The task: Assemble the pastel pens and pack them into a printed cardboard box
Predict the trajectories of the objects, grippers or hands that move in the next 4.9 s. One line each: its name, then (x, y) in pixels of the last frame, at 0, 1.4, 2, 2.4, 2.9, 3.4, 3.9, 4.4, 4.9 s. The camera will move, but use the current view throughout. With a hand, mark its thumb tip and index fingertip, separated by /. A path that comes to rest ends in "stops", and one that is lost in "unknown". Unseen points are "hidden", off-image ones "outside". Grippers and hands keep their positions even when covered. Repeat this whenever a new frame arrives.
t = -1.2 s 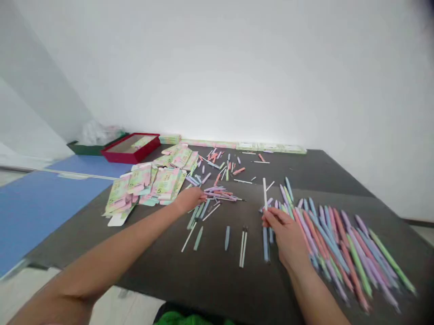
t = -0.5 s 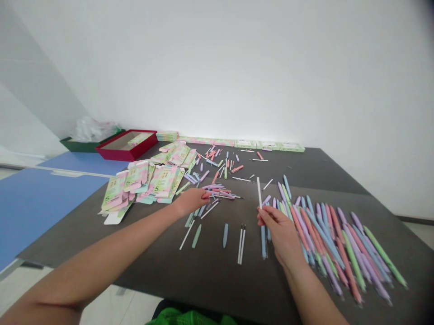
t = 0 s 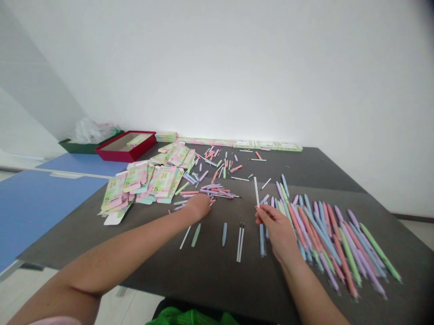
white pen refill: (257, 194) (254, 195) (250, 199) (241, 202) (258, 195) (265, 194) (264, 196) stops
pink pen front barrel: hidden hidden (232, 211) (231, 214) (225, 208) (223, 212) (226, 215) (222, 215) (220, 213)
left hand: (210, 204)/(207, 207) (208, 202)/(204, 206) (244, 219)/(240, 225) (244, 223)/(244, 229) (233, 206)/(238, 209) (240, 213)/(240, 213) (242, 217)/(242, 215) (238, 214)/(238, 213) (236, 211)/(235, 210)
right hand: (258, 209)/(254, 209) (256, 209)/(252, 210) (247, 216)/(246, 217) (243, 219)/(240, 224) (254, 211)/(251, 215) (259, 209)/(257, 211) (258, 210)/(256, 212) (255, 211)/(253, 211) (254, 211)/(252, 211)

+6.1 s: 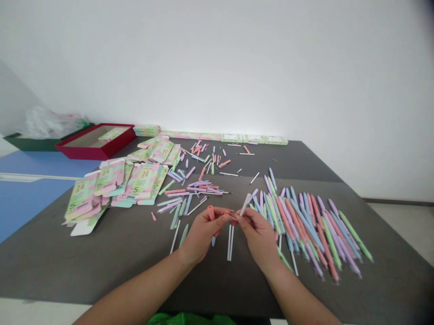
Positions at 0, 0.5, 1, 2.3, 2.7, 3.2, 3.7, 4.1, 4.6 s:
white pen refill: (245, 205) (245, 201) (255, 195) (239, 200) (247, 196) (241, 199) (229, 205) (221, 214) (224, 214)
pink pen front barrel: (212, 213) (211, 215) (206, 213) (213, 215) (211, 209) (215, 211) (205, 201) (214, 206) (219, 205)
left hand: (230, 216)/(232, 216) (229, 216)/(230, 215) (224, 213)/(224, 212) (228, 215)/(227, 206) (222, 209)/(227, 204) (230, 214)/(230, 210) (216, 199)/(216, 202) (225, 204)/(227, 211) (232, 205)/(234, 211)
right hand: (237, 217)/(235, 217) (237, 216)/(233, 214) (244, 212)/(242, 211) (233, 214)/(230, 214) (237, 212)/(236, 213) (233, 215)/(231, 214) (224, 222)/(220, 219) (220, 229)/(218, 226) (221, 228)/(216, 228)

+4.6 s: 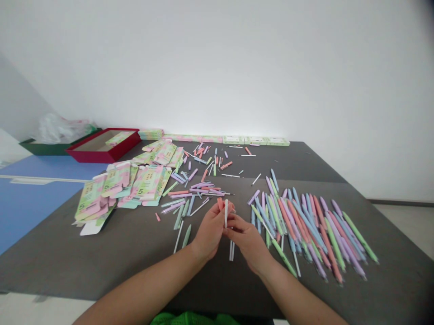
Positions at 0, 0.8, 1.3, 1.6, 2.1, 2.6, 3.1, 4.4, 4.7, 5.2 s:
white pen refill: (226, 214) (224, 217) (227, 214) (227, 212) (213, 190) (211, 200) (258, 270) (208, 201) (202, 204) (206, 208)
pink pen front barrel: (220, 205) (218, 209) (222, 208) (222, 208) (228, 205) (241, 197) (258, 189) (238, 207) (246, 221) (254, 233)
left hand: (233, 206)/(235, 211) (215, 194)/(217, 200) (216, 198)/(220, 189) (227, 214)/(228, 214) (212, 197)/(215, 204) (210, 210)/(214, 211) (254, 280)/(251, 283) (220, 209)/(220, 211) (215, 214)/(214, 214) (218, 219)/(217, 218)
right hand: (223, 228)/(218, 228) (221, 231)/(219, 234) (223, 229)/(221, 231) (225, 228)/(221, 228) (231, 221)/(228, 223) (242, 209)/(239, 207) (257, 200)/(255, 199) (235, 221)/(233, 212) (239, 224)/(236, 223) (242, 231)/(238, 232)

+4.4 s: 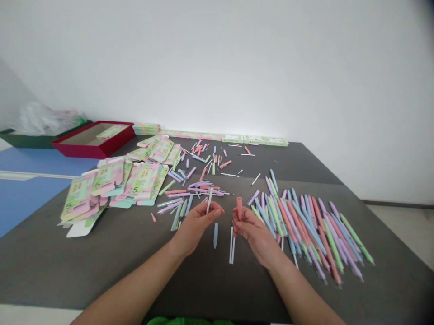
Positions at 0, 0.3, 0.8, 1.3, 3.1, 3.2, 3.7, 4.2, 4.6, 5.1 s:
white pen refill: (209, 202) (203, 206) (207, 209) (215, 207) hidden (216, 210) (225, 202) (224, 202) (214, 215) (215, 215)
pink pen front barrel: (239, 209) (249, 224) (258, 237) (241, 217) (232, 223) (232, 222) (239, 215) (242, 215) (238, 220) (229, 221)
left hand: (221, 211)/(221, 213) (217, 216)/(215, 216) (220, 222)/(219, 221) (226, 217)/(225, 220) unknown
right hand: (237, 223)/(234, 214) (242, 226)/(238, 226) (245, 235)/(241, 236) (230, 224)/(229, 223) (222, 228)/(224, 238) (221, 228)/(223, 237) (228, 221)/(226, 227) (236, 216)/(232, 223) (234, 219)/(230, 220) (228, 226)/(226, 218)

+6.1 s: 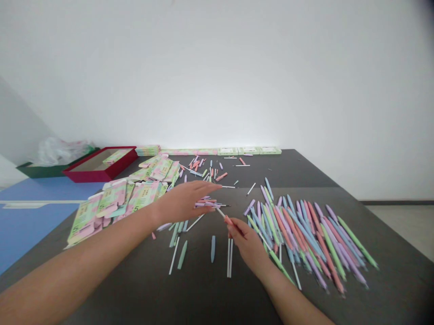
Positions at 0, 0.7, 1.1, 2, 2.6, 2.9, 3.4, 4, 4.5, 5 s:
white pen refill: (221, 212) (247, 196) (246, 196) (229, 202) hidden hidden hidden hidden hidden hidden
pink pen front barrel: (229, 222) (251, 209) (251, 210) (237, 215) (239, 216) (234, 218) (235, 228) (231, 227) (226, 230) (226, 230)
pink pen rear barrel: hidden hidden hidden (218, 188) (221, 198) (225, 205) (223, 212) (219, 216) (215, 219) (214, 221)
left hand: (211, 206)/(220, 188) (214, 169)/(211, 167) (216, 169)/(212, 168) (216, 184)/(218, 185) (222, 193)/(222, 197) (229, 201)/(228, 201) (226, 211)/(225, 213) (220, 212)/(219, 216) (216, 216)/(216, 218) (217, 220)/(216, 220)
right hand: (229, 225)/(223, 224) (249, 211)/(244, 207) (248, 212)/(244, 208) (237, 219)/(231, 214) (239, 220)/(233, 214) (236, 219)/(228, 225) (235, 223)/(228, 232) (227, 230)/(227, 227) (228, 230)/(223, 236) (226, 233)/(223, 236)

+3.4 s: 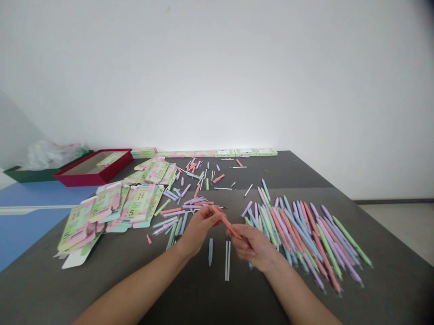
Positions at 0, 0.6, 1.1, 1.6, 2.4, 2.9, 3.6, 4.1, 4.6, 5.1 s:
pink pen front barrel: (233, 230) (229, 229) (224, 233) (223, 233) (226, 236) (229, 239) (241, 242) (239, 243) stops
pink pen rear barrel: (220, 215) (216, 219) (212, 221) (211, 224) (211, 224) (211, 226) (236, 220) (231, 223) (228, 226) (228, 226)
left hand: (223, 213)/(223, 215) (217, 215)/(216, 219) (213, 218)/(213, 220) (214, 222)/(213, 223) (214, 223)/(213, 223) (206, 217)/(207, 218) (210, 221)/(212, 218) (201, 219)/(203, 217) (201, 226)/(204, 213) (191, 222)/(191, 212)
right hand: (232, 225)/(226, 235) (225, 233)/(224, 229) (225, 233)/(221, 239) (223, 236)/(221, 239) (221, 239)/(221, 243) (235, 247)/(222, 229) (235, 259)/(233, 237) (240, 248)/(236, 235) (223, 186)/(225, 180) (200, 196)/(200, 192)

